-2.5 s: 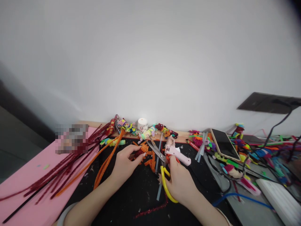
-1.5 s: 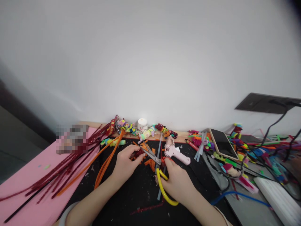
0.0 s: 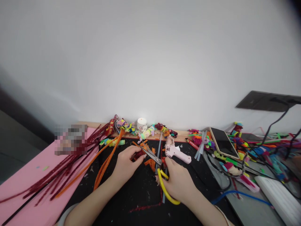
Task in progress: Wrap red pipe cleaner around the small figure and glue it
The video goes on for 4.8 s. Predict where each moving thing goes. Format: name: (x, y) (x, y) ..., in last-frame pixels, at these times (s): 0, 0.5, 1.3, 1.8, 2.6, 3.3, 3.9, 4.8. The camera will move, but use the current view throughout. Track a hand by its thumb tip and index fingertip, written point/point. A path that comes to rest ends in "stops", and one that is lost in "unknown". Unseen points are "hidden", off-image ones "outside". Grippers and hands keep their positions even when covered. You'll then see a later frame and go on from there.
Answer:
scissors with yellow and red handles: (159, 163) (160, 164) (159, 164) (161, 161) (140, 169) (132, 167) (131, 164) (131, 164)
small orange and red pipe cleaner figure: (140, 153) (140, 153) (139, 154) (141, 149) (144, 152) (137, 147) (136, 144) (134, 143)
red glitter pipe cleaner: (161, 203) (161, 203) (161, 203) (161, 203) hidden hidden (154, 223) (163, 194)
left hand: (143, 154)/(143, 153) (143, 155)/(143, 152) (143, 154)/(142, 154) (142, 152)/(141, 149) (139, 156)/(142, 152) (136, 150)/(138, 146) (137, 147)/(138, 143) (136, 145)/(135, 142)
right hand: (158, 175)/(164, 168) (159, 172)/(166, 172) (158, 174)/(166, 170) (161, 169)/(167, 169) (144, 170)/(144, 163) (136, 170)/(138, 161) (148, 214)/(149, 201) (159, 179)/(155, 177)

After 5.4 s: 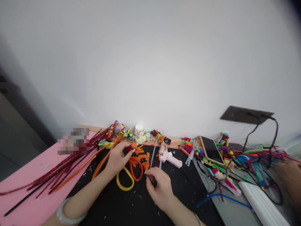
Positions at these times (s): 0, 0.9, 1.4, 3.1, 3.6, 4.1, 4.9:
small orange and red pipe cleaner figure: (131, 148) (140, 149) (147, 146) (142, 149) stops
red glitter pipe cleaner: (151, 179) (154, 166) (152, 173) (165, 169) (168, 177) (168, 175) (166, 172)
left hand: (132, 149)/(132, 145) (142, 152)/(143, 148) (149, 149)/(148, 144) (138, 163)/(139, 171) (143, 158)/(141, 167) (145, 186)/(137, 190) (147, 160)/(147, 166)
right hand: (150, 176)/(145, 176) (154, 165)/(153, 163) (154, 173)/(150, 169) unknown

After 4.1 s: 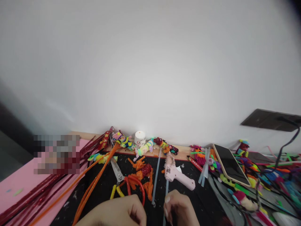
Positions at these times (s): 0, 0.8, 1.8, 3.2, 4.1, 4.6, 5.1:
red glitter pipe cleaner: (179, 211) (177, 205) (177, 195) (178, 195) (178, 191) (174, 192) (176, 189)
left hand: outside (150, 188)/(149, 195) (153, 202)/(142, 213) (150, 205)/(145, 219) (153, 206)/(147, 224) (156, 223)/outside (158, 225)/(153, 225)
right hand: (181, 217)/(165, 206) (151, 202)/(153, 200) (158, 193)/(161, 211) (158, 194)/(165, 213) (159, 190)/(163, 207) (155, 195)/(164, 212) (158, 190)/(163, 207)

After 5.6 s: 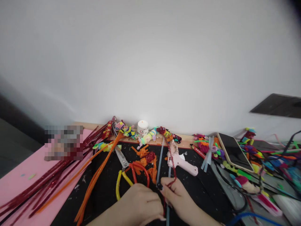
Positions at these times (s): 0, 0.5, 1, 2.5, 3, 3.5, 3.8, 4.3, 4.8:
red glitter pipe cleaner: (175, 178) (183, 175) (182, 175) (184, 175) (183, 184) (176, 181) (182, 177) (185, 181) (184, 182)
left hand: (166, 216)/(160, 218) (156, 191)/(158, 187) (159, 193)/(157, 191) (158, 188)/(160, 190) (157, 177)/(155, 183) (163, 204)/(157, 215) (162, 197)/(160, 197) (157, 188)/(159, 185) (156, 190)/(160, 186)
right hand: (159, 184)/(168, 197) (163, 175)/(170, 190) (163, 175)/(169, 191) (165, 173)/(169, 189) (160, 181)/(159, 192) (160, 187)/(166, 205) (163, 180)/(166, 197) stops

